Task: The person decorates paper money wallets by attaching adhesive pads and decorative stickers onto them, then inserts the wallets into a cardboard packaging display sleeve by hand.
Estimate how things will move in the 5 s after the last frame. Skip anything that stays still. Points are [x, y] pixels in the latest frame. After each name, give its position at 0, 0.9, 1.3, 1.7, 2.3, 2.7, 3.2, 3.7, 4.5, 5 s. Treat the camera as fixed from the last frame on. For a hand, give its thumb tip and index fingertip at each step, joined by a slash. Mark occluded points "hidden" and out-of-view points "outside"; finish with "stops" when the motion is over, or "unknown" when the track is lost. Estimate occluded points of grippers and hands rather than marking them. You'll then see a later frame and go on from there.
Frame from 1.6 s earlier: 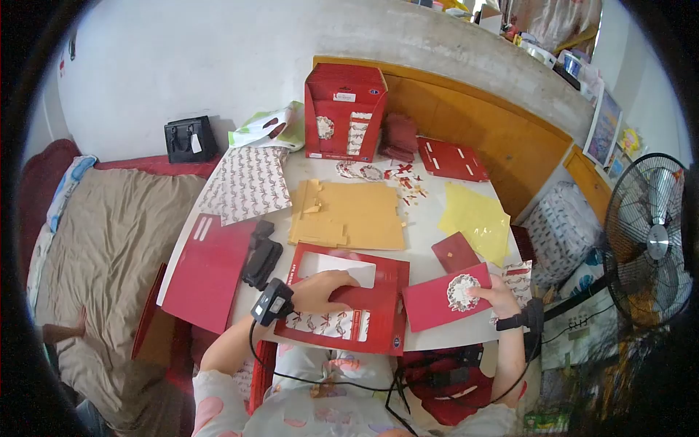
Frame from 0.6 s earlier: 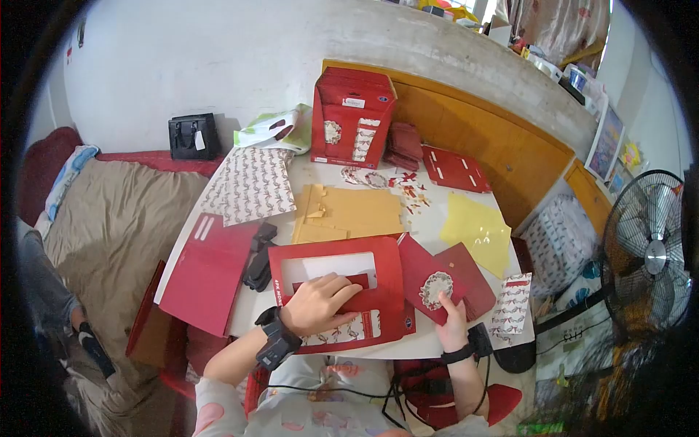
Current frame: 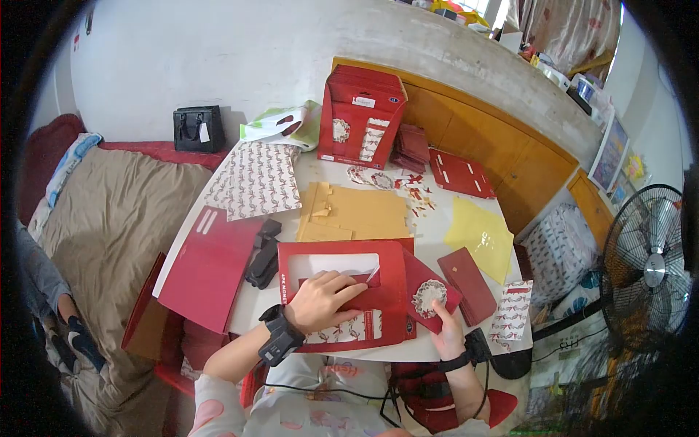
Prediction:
red cardboard packaging sleeve with windows: [345, 295] [348, 288] [350, 286] [360, 290] [361, 279] [364, 284] [369, 289] stops
red money wallet with wreath sticker: [423, 291] [426, 293] [427, 294] [420, 280] [402, 265] [382, 265] [373, 266] [374, 272] stops
left hand: [357, 311]/[364, 287] [355, 314]/[368, 292] [357, 312]/[364, 288] [352, 287]/[347, 258] [333, 252]/[318, 222] [337, 258]/[322, 225] [339, 262]/[324, 224] [338, 264]/[328, 228] stops
right hand: [436, 301]/[438, 287] [440, 303]/[442, 288] [443, 303]/[448, 288] [441, 286]/[443, 274] [428, 272]/[435, 258] [423, 282]/[420, 260] [421, 277]/[405, 268] [409, 275]/[394, 267] [410, 274]/[396, 264] [408, 272]/[395, 261]

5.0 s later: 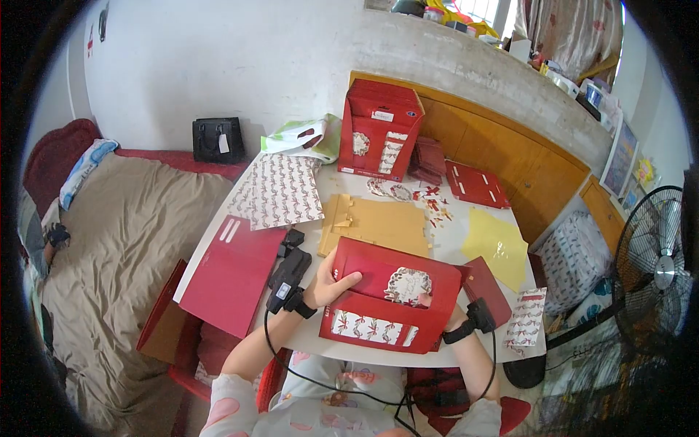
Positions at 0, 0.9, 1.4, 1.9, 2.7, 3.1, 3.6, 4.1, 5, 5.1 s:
red cardboard packaging sleeve with windows: [392, 298] [387, 289] [388, 243] [420, 256] [415, 266] [415, 265] [412, 265] [413, 268] [407, 276] [406, 277]
red money wallet with wreath sticker: [394, 282] [385, 266] [367, 231] [381, 270] [376, 281] [376, 281] [374, 281] [378, 288] [375, 295] [375, 295]
left hand: [359, 275]/[353, 243] [348, 259]/[345, 241] [324, 242]/[332, 232] [355, 262]/[351, 238] [359, 244]/[359, 230] [358, 244]/[357, 235] [370, 251]/[357, 234] [375, 255]/[366, 229] [375, 270]/[373, 248] [377, 272]/[372, 249]
right hand: [427, 280]/[415, 269] [451, 266]/[431, 263] [452, 278]/[455, 264] [462, 270]/[480, 246] [466, 273]/[481, 256] [468, 274]/[482, 260] [468, 270]/[475, 261] [444, 267]/[445, 256] [398, 262]/[401, 257] [395, 260]/[398, 258]

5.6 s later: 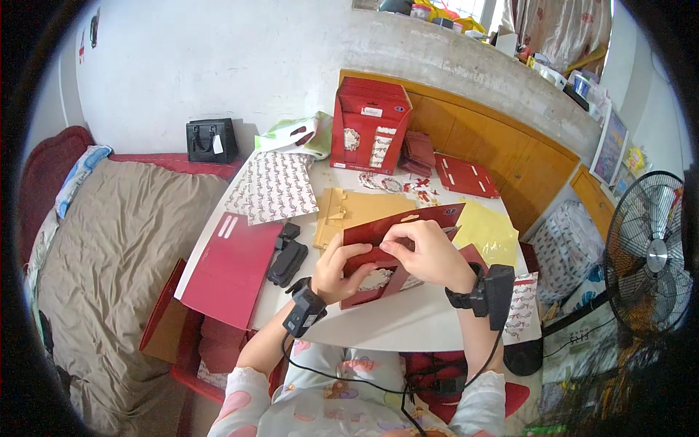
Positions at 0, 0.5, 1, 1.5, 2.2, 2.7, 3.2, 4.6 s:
left hand: [373, 263]/[368, 245] [372, 259]/[364, 242] [369, 256]/[362, 242] [381, 251]/[384, 240] [377, 256]/[381, 245] [377, 257]/[380, 246] [376, 258]/[381, 247] [374, 277]/[368, 266]
right hand: [385, 245]/[388, 245] [416, 253]/[416, 238] [413, 252]/[414, 241] [411, 254]/[403, 243] [441, 254]/[445, 240] [443, 258]/[442, 247] [434, 256]/[434, 250] [435, 275]/[444, 256]

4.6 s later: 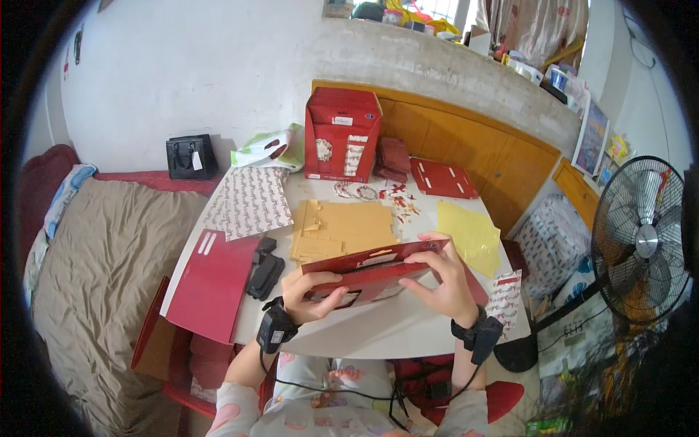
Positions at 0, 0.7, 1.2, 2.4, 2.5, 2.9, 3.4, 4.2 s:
red cardboard packaging sleeve with windows: [371, 277] [366, 264] [373, 267] [383, 281] [384, 281] [384, 275] [391, 253] [450, 237]
red money wallet with wreath sticker: [343, 298] [339, 288] [343, 289] hidden hidden hidden [390, 233] [470, 212]
tan adhesive pad sheet: [343, 231] [343, 231] [343, 231] [343, 231] [343, 231] [343, 231] [343, 231] [339, 268]
left hand: [343, 287]/[335, 276] [343, 288]/[340, 261] [344, 289]/[343, 268] [345, 300]/[357, 278] [345, 302]/[357, 279] [342, 287]/[341, 253] [356, 274]/[347, 242] [351, 312]/[354, 276]
right hand: [406, 282]/[413, 263] [393, 264]/[397, 239] [396, 272]/[406, 259] [414, 291]/[408, 279] [413, 292]/[406, 279] [419, 290]/[414, 279] [419, 281]/[416, 270] [475, 268]/[474, 255]

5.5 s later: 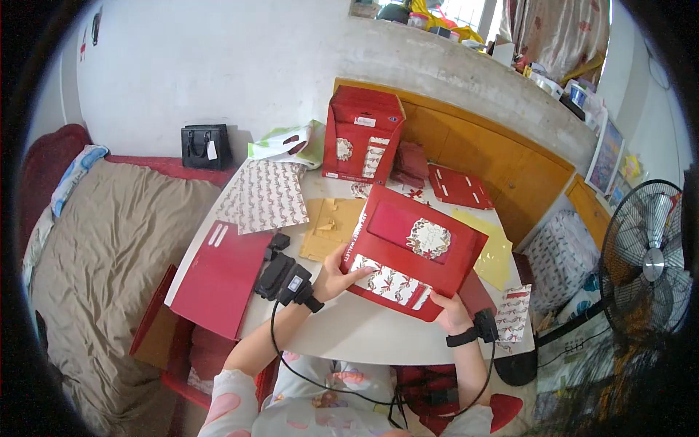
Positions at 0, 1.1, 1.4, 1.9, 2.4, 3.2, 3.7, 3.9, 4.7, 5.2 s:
red cardboard packaging sleeve with windows: [413, 253] [414, 256] [413, 256] [413, 257] [413, 257] [407, 249] [389, 224] [399, 234] [399, 265] [391, 271]
red money wallet with wreath sticker: [415, 232] [419, 240] [418, 238] [417, 239] [418, 240] [409, 226] [376, 196] [386, 205] [362, 282] [353, 288]
left hand: [370, 270]/[363, 246] [372, 276]/[367, 248] [371, 275]/[364, 246] [370, 271]/[365, 250] [370, 272]/[365, 249] [364, 263]/[359, 247] [348, 249]/[346, 239] [356, 258]/[353, 245] [351, 262]/[342, 230] [330, 256]/[329, 234]
right hand: [432, 292]/[432, 267] [438, 303]/[430, 273] [446, 298]/[427, 270] [443, 296]/[429, 270] [445, 297]/[426, 270] [430, 282]/[430, 269] [444, 288]/[452, 278] [424, 281]/[433, 263] [437, 279]/[449, 259] [437, 282]/[468, 260]

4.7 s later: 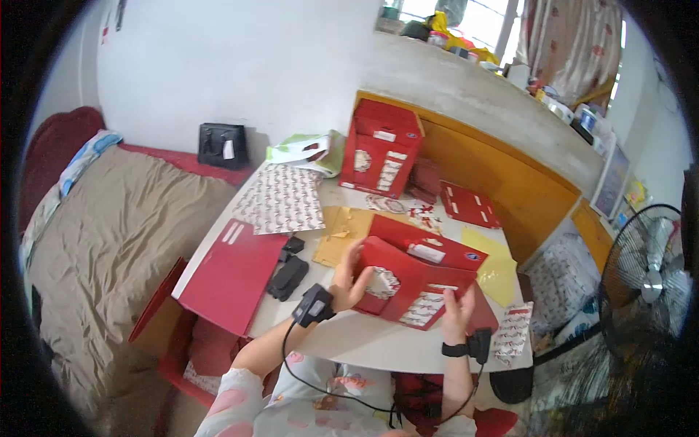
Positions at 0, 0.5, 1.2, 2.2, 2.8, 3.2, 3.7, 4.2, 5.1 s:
red cardboard packaging sleeve with windows: [413, 274] [407, 279] stops
red money wallet with wreath sticker: [377, 288] [370, 292] [366, 294] stops
left hand: [367, 268]/[362, 237] [350, 261]/[351, 240] [351, 262]/[349, 251] [380, 276]/[380, 258] [379, 270]/[375, 265] [380, 260]/[370, 260] [380, 266]/[370, 266] [376, 269]/[372, 264] [373, 276]/[378, 265]
right hand: [447, 289]/[459, 272] [447, 291]/[477, 272] [455, 291]/[467, 281] [443, 288]/[451, 275] [447, 282]/[448, 279] [448, 279]/[453, 279] [447, 282]/[453, 281] [448, 284]/[454, 282] [444, 289]/[447, 279]

